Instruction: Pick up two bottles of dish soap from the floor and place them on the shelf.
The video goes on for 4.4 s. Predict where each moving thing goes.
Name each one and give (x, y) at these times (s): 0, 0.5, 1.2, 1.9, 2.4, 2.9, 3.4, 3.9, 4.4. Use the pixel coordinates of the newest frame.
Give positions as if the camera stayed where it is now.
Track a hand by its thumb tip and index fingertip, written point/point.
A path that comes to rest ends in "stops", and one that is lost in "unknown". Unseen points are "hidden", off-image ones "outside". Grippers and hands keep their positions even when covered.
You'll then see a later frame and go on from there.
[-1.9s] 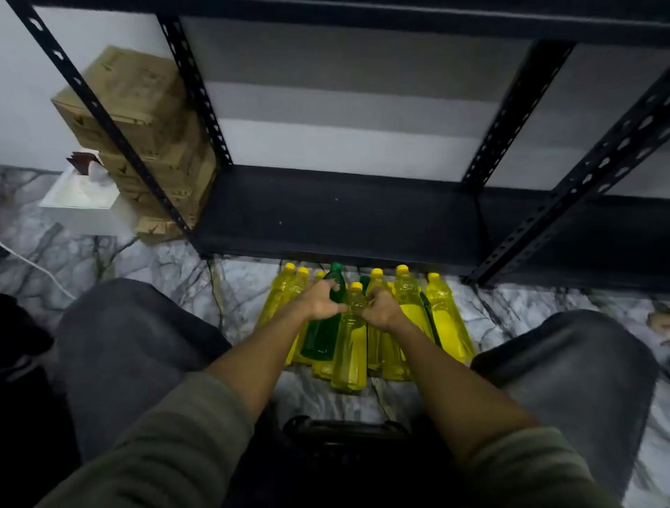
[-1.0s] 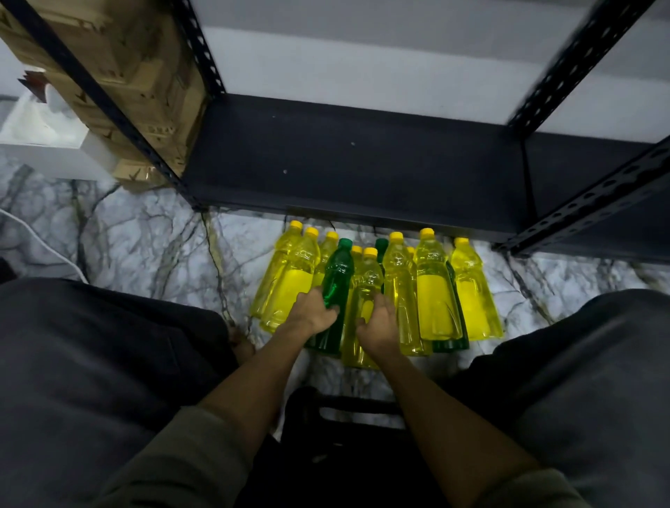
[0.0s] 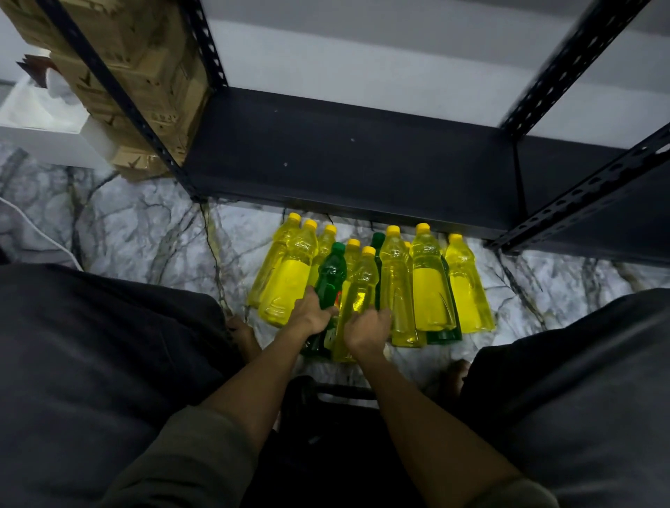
green dish soap bottle: (328, 293) (323, 299) (322, 305) (321, 315) (321, 312) (319, 289) outside hidden outside
yellow dish soap bottle: (357, 304) (353, 310) (353, 313) (353, 322) (355, 315) (362, 297) outside hidden outside
left hand: (338, 307)/(314, 294) (327, 303)/(316, 294) (332, 295)/(318, 306) (330, 310)/(321, 315) (330, 302)/(320, 313) (330, 271)/(321, 277) outside unknown
right hand: (357, 314)/(364, 315) (353, 312)/(359, 313) (342, 311)/(368, 300) (344, 325)/(360, 334) (346, 314)/(370, 337) (351, 299)/(357, 303) (563, 7)/(555, 13) unknown

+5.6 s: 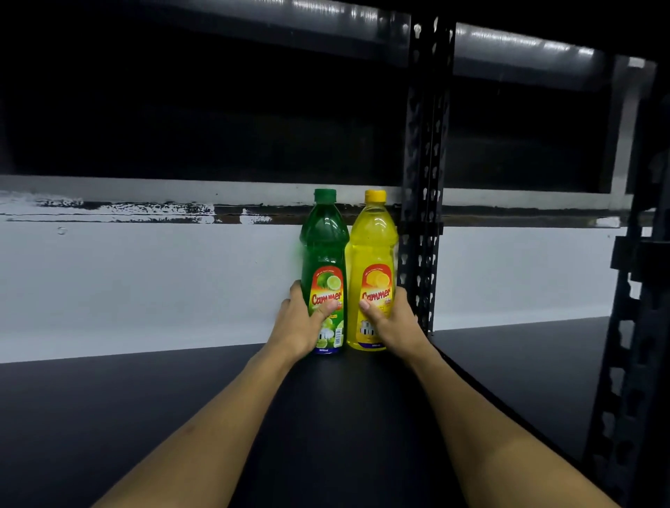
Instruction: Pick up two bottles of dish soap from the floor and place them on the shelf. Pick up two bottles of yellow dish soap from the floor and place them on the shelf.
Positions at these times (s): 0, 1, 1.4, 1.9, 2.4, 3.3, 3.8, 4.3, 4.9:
left hand: (335, 299)/(309, 286) outside/(263, 467) outside unknown
right hand: (361, 303)/(378, 292) outside/(357, 481) outside unknown

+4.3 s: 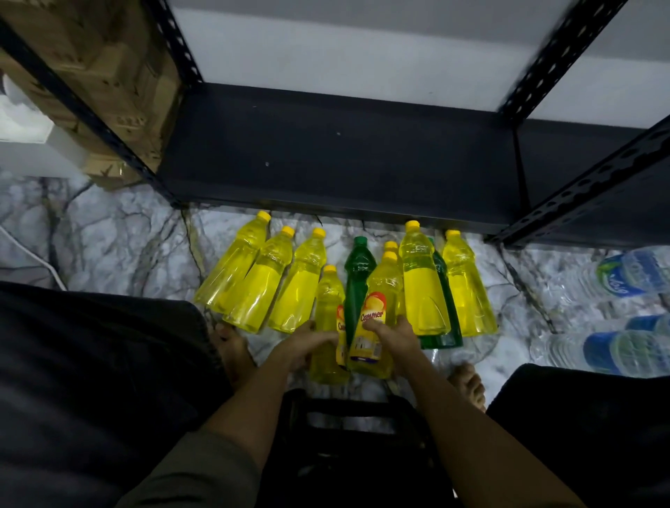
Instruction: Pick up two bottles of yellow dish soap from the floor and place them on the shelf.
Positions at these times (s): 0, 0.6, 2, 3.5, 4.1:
yellow dish soap bottle: (330, 325) (332, 297) hidden outside outside
yellow dish soap bottle: (377, 314) (382, 280) hidden outside outside
left hand: (342, 344)/(334, 332) (344, 288)/(343, 294) unknown
right hand: (366, 326)/(384, 320) (374, 269)/(383, 273) unknown

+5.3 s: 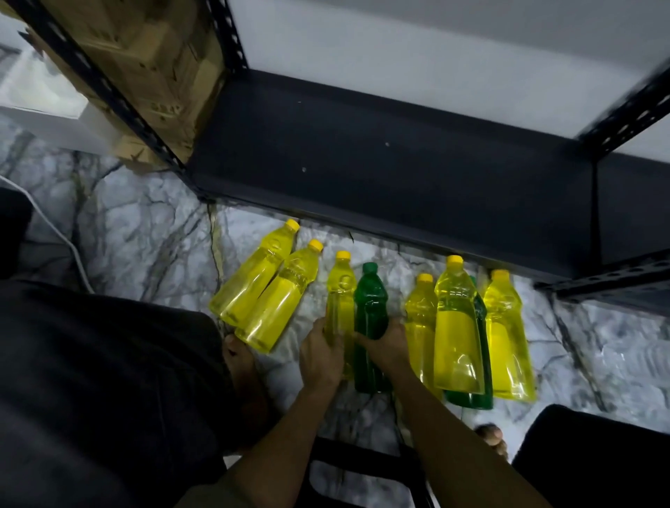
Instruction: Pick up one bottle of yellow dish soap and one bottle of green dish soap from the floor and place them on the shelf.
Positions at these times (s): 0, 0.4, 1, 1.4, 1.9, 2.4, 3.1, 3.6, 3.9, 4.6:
yellow dish soap bottle: (339, 312) (341, 316) (327, 337) (343, 324) (513, 315) hidden hidden hidden hidden hidden
green dish soap bottle: (371, 327) (374, 325) (365, 332) (393, 331) (663, 337) hidden hidden hidden hidden hidden
left hand: (339, 330)/(331, 323) (345, 332)/(326, 301) (352, 352)/(319, 334) (372, 301)/(347, 293) (570, 173)/(450, 186) unknown
right hand: (349, 339)/(377, 325) (369, 332)/(379, 326) (364, 327)/(364, 333) (382, 310)/(383, 316) (611, 246)/(557, 246) unknown

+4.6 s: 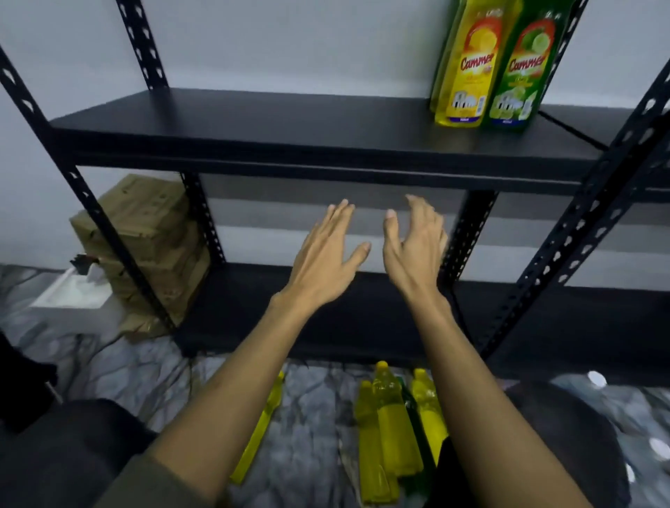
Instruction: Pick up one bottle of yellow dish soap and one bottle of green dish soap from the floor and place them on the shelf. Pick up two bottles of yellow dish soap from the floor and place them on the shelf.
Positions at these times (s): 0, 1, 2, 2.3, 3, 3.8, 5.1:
yellow dish soap bottle: (259, 429) (231, 393) (301, 430) (306, 376) (347, 107) (361, 10) (378, 19)
yellow dish soap bottle: hidden (250, 421) (333, 444) (351, 383) (438, 147) (414, 22) (420, 20)
left hand: (367, 242)/(348, 203) (245, 404)/(219, 393) (311, 409)/(301, 431) (318, 354)/(319, 369) (386, 89)/(371, 111) (383, 17)/(346, 23) (366, 110)/(352, 109)
right hand: (392, 213)/(406, 198) (260, 411)/(269, 410) (330, 426)/(330, 428) (338, 356)/(344, 362) (437, 100)/(434, 114) (405, 8)/(416, 11) (384, 110)/(393, 114)

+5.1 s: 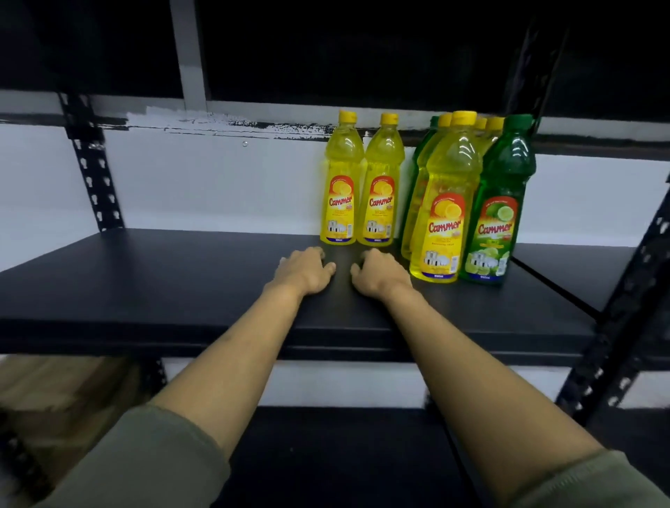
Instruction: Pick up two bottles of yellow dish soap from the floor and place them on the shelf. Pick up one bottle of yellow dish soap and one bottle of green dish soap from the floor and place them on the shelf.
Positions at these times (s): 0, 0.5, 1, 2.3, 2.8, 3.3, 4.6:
left hand: (335, 265)/(320, 259) (351, 392)/(325, 340) outside outside outside outside (352, 507)/(325, 446)
right hand: (354, 266)/(363, 266) (389, 383)/(395, 349) outside outside outside outside outside/(409, 475)

